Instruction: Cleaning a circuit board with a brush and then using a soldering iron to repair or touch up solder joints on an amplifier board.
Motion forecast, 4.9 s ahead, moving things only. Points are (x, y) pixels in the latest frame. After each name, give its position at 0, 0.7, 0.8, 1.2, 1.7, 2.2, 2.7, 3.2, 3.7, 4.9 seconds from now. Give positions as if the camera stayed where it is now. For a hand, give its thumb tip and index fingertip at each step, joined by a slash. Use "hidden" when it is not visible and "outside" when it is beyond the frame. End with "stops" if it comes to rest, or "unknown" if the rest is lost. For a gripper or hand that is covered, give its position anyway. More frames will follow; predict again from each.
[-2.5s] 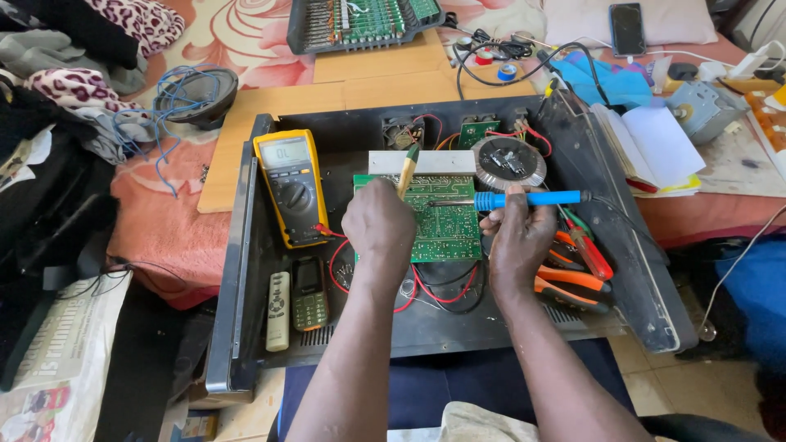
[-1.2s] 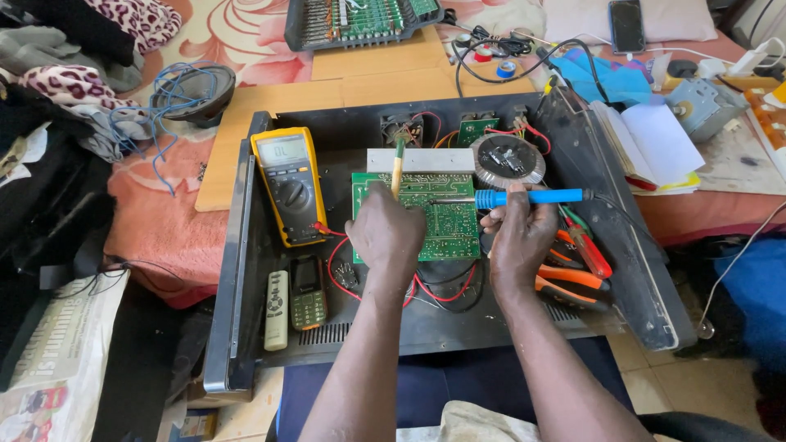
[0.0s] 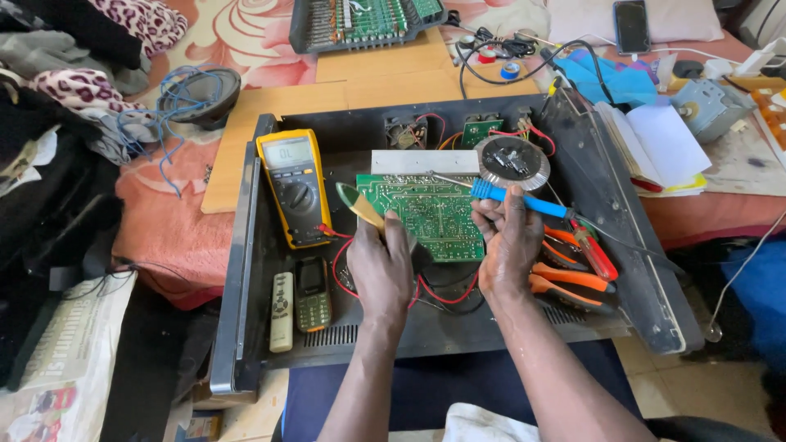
paintbrush with green-tipped wooden handle: (383, 226) (366, 241) (366, 242) (365, 243) (365, 243) (364, 242) (365, 243) (364, 242) (364, 242) (385, 200)
left hand: (391, 214)/(392, 236) (369, 229)/(373, 234) (369, 229)/(374, 235) (368, 229)/(372, 234) (371, 230)/(373, 233) (371, 229)/(372, 234) (373, 229)/(373, 234) (372, 229)/(372, 234) (371, 228)/(373, 233) (396, 204)/(386, 209)
right hand: (518, 188)/(499, 201) (506, 194)/(499, 193) (505, 195)/(499, 194) (499, 196)/(493, 197) (496, 196)/(491, 196) (497, 197)/(491, 196) (496, 196)/(492, 196) (496, 197)/(492, 195) (496, 198)/(493, 194) (514, 194)/(509, 192)

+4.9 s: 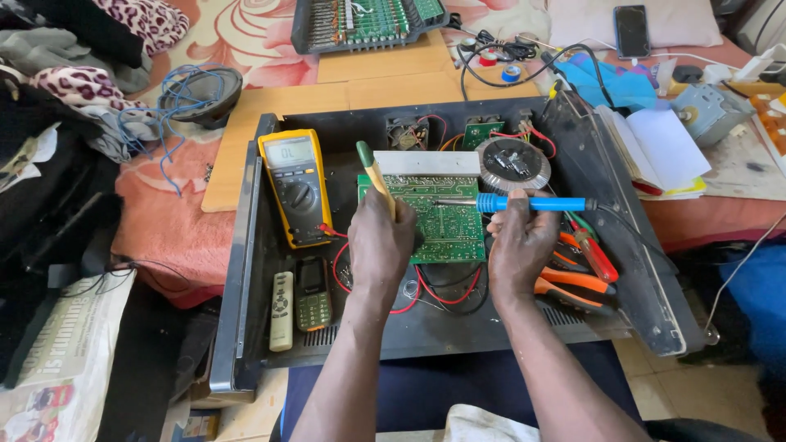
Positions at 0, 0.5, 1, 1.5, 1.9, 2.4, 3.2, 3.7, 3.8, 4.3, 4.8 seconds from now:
blue soldering iron: (515, 203) (502, 205) (500, 204) (498, 203) (498, 205) (497, 204) (498, 204) (511, 202) (508, 203) (500, 204) (499, 204)
paintbrush with green-tipped wooden handle: (388, 200) (384, 208) (384, 209) (384, 209) (383, 210) (383, 209) (376, 190) (384, 199) stops
left hand: (399, 204)/(390, 209) (395, 211)/(387, 213) (396, 211)/(386, 215) (395, 210)/(387, 213) (393, 211)/(386, 212) (393, 211)/(384, 210) (385, 181)/(379, 183) (396, 202)/(383, 215) stops
right hand: (517, 195)/(512, 193) (504, 198)/(498, 195) (503, 196)/(497, 196) (500, 196)/(496, 197) (501, 198)/(496, 197) (501, 198)/(495, 198) (500, 197)/(494, 198) (514, 192)/(509, 192) (510, 195)/(506, 195) (502, 197)/(496, 198) (503, 197)/(497, 197)

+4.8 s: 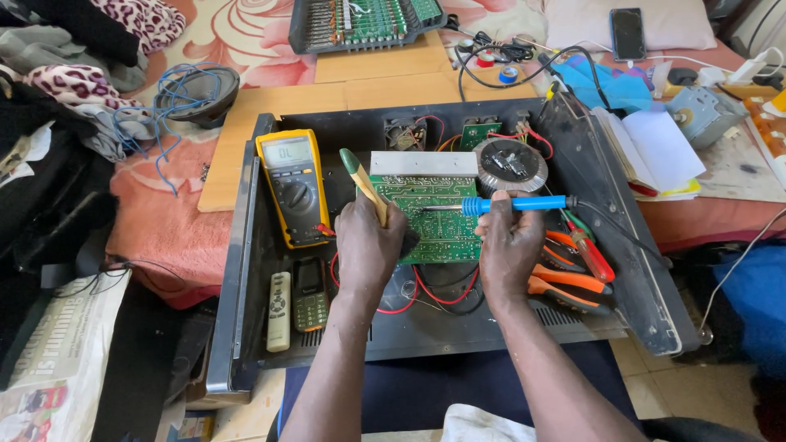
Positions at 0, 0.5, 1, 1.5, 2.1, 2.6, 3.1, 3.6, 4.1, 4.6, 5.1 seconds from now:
left hand: (394, 209)/(380, 220) (394, 208)/(381, 218) (394, 209)/(381, 218) (392, 205)/(379, 216) (393, 186)/(381, 188) (392, 196)/(378, 209) (389, 202)/(380, 212) (391, 208)/(382, 214) stops

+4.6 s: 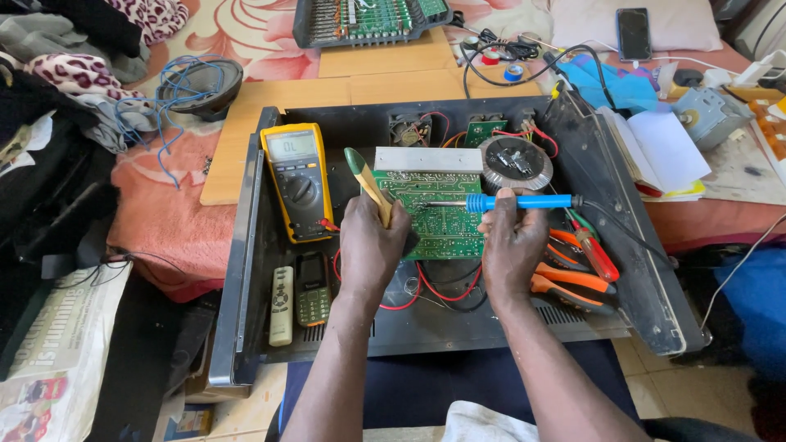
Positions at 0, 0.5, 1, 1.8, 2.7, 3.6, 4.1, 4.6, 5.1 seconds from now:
blue soldering iron: (502, 203) (505, 202) (505, 203) (505, 204) (504, 202) (530, 201) (519, 205) (542, 165) (558, 108)
paintbrush with green-tipped wooden handle: (383, 205) (384, 206) (383, 207) (383, 207) (369, 195) (407, 218) (383, 231) (390, 238) (391, 236)
left hand: (398, 206)/(389, 210) (398, 208)/(389, 208) (398, 208)/(390, 208) (398, 208)/(391, 208) (381, 186)/(372, 182) (425, 216)/(426, 213) (399, 228)/(405, 229) stops
right hand: (505, 195)/(500, 193) (508, 194)/(503, 192) (507, 195)/(503, 194) (507, 195)/(503, 194) (506, 194)/(502, 194) (537, 195)/(530, 193) (522, 194)/(514, 193) (574, 164)/(548, 156) (563, 125)/(574, 115)

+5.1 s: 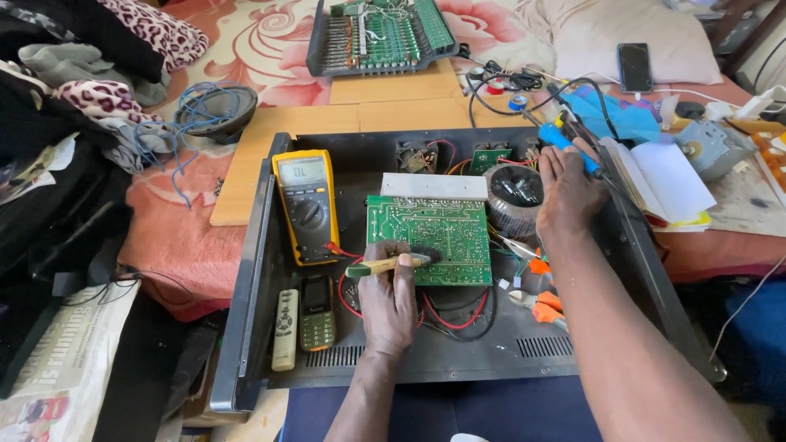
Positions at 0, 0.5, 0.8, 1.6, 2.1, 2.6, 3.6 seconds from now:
paintbrush with green-tipped wooden handle: (395, 263) (393, 262) (377, 256) (439, 247) (516, 240) stops
left hand: (401, 255)/(409, 251) (399, 252)/(406, 249) (386, 248)/(394, 246) (439, 270)/(443, 235) (386, 254)/(363, 229) (347, 250)/(355, 232) (383, 270)/(385, 279)
right hand: (566, 155)/(576, 146) (581, 161)/(579, 158) (564, 181)/(560, 173) (469, 214)/(450, 210) (515, 232)/(534, 198) (437, 287)/(447, 221) (464, 274)/(475, 213)

